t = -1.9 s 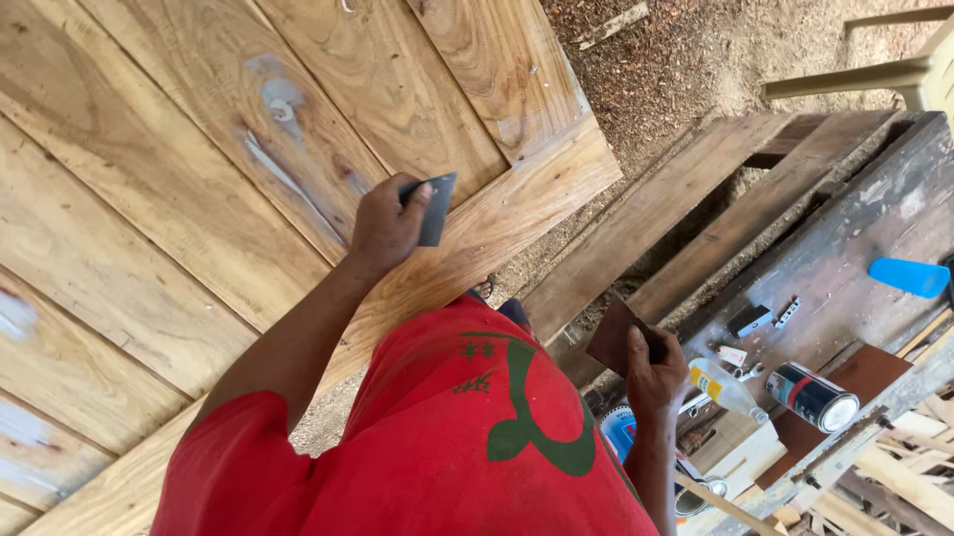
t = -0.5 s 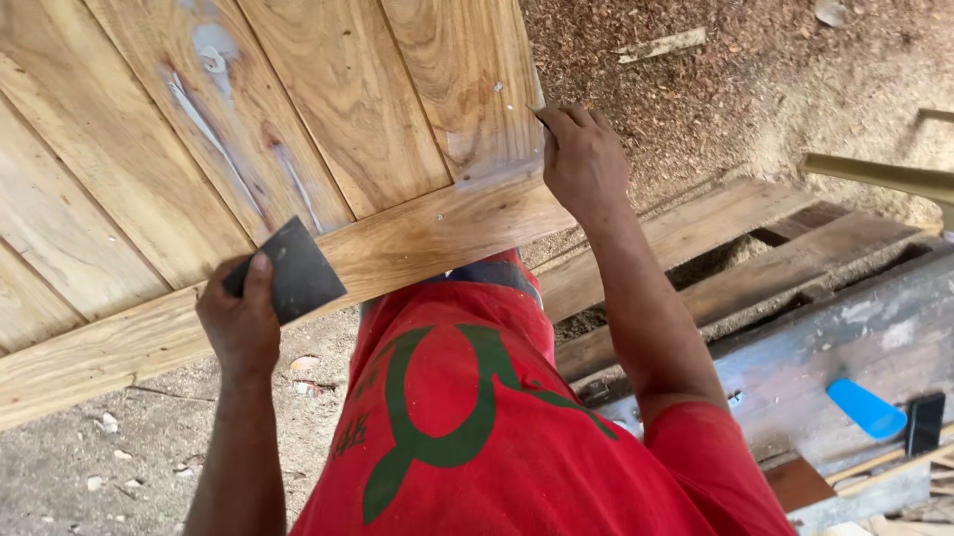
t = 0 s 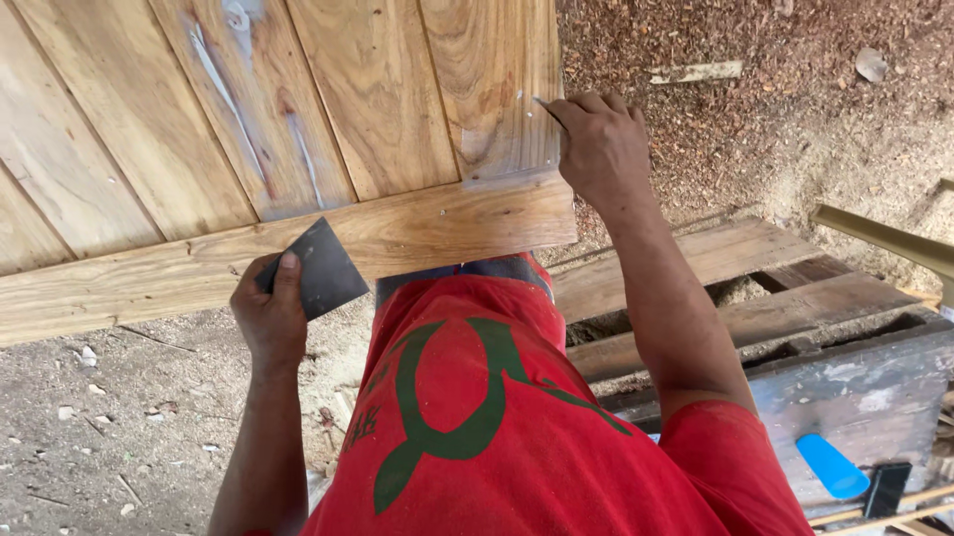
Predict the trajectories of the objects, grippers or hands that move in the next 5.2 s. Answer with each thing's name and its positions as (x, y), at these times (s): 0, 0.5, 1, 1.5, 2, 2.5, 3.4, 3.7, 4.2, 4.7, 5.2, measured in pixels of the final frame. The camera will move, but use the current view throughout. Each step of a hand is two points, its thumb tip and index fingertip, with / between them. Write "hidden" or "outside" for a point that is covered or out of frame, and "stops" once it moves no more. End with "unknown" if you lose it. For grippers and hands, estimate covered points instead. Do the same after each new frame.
dark metal scraper blade: (317, 271) (328, 271) (292, 273) (81, 282) (19, 323) (189, 228) (513, 390) (476, 378) (449, 404) (501, 467) (491, 513)
dark metal scraper blade: (550, 113) (580, 145) (627, 163) (448, 268) (416, 250) (376, 240) stops
left hand: (291, 258)/(294, 264) (303, 257)/(303, 259) (261, 259)/(264, 260) (32, 277)/(50, 277) outside (166, 198)/(183, 214) (522, 373)/(530, 371) (494, 363)/(501, 360) (464, 399)/(472, 395) (518, 472)/(519, 462) (516, 513)/(505, 510)
right hand: (557, 118)/(549, 108) (595, 134)/(590, 114) (640, 151)/(638, 134) (458, 245)/(472, 239) (439, 225)/(449, 218) (444, 279)/(474, 263) outside (504, 525)/(500, 521) outside outside outside

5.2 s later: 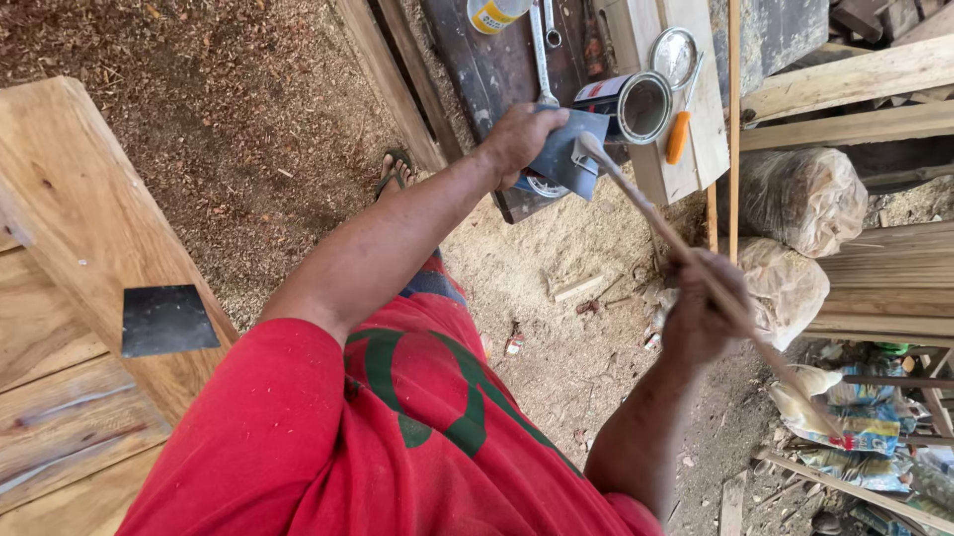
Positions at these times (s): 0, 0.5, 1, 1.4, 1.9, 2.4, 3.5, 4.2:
dark metal scraper blade: (569, 150) (558, 154) (571, 155) (570, 149) (542, 249) (128, 295) (197, 395) (194, 399)
dark metal scraper blade: (167, 320) (167, 320) (167, 320) (167, 320) (167, 320) hidden (213, 215) (457, 95)
long wooden stirring stick: (708, 283) (676, 295) (674, 326) (706, 344) (726, 309) (674, 160) stops
left hand: (565, 113)/(571, 129) (543, 120)/(556, 131) (551, 131)/(558, 138) (550, 119)/(566, 131) (531, 213)/(542, 213) (45, 306)/(77, 262) (96, 421)/(80, 439) outside
right hand: (694, 269)/(694, 265) (671, 302)/(682, 297) (654, 322)/(662, 320) (681, 334)/(692, 336) (693, 284)/(696, 281) (531, 214)/(540, 207) (256, 192)/(231, 171) (455, 95)/(464, 90)

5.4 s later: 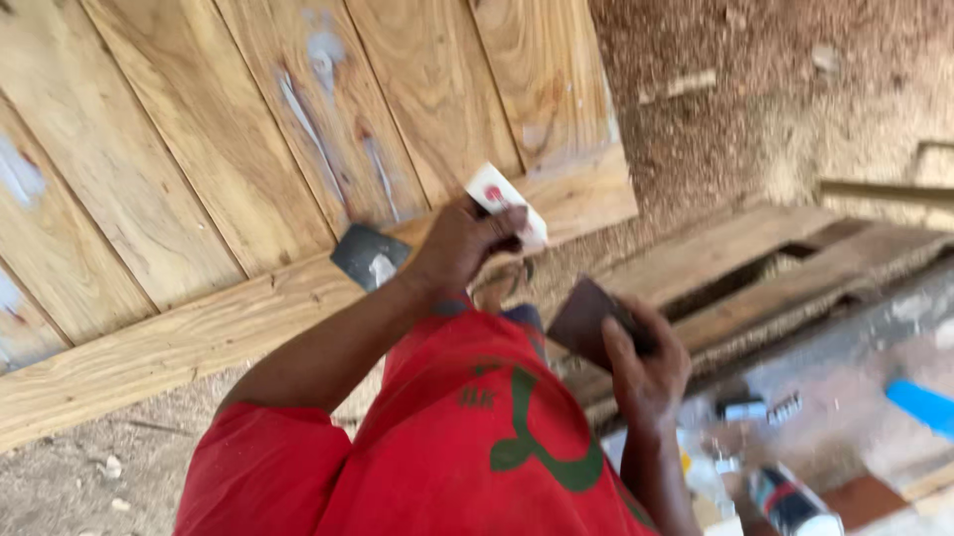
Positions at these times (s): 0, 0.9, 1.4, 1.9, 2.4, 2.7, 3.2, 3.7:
dark metal scraper blade: (596, 323) (480, 307) (498, 329) (501, 340) (496, 357) (492, 353) stops
small white tube with red logo: (505, 204) (426, 203) (438, 223) (438, 231) (431, 242) (428, 240) (426, 235) (418, 238)
left hand: (519, 211)/(524, 210) (438, 212)/(452, 207) (447, 232)/(464, 221) (445, 239)/(462, 228) (439, 253)/(453, 233) (436, 250)/(450, 237) (437, 245)/(444, 230) (437, 246)/(441, 229)
right hand: (613, 322)/(626, 303) (524, 290)/(528, 268) (537, 296)/(532, 273) (539, 307)/(539, 282) (530, 313)/(525, 289) stops

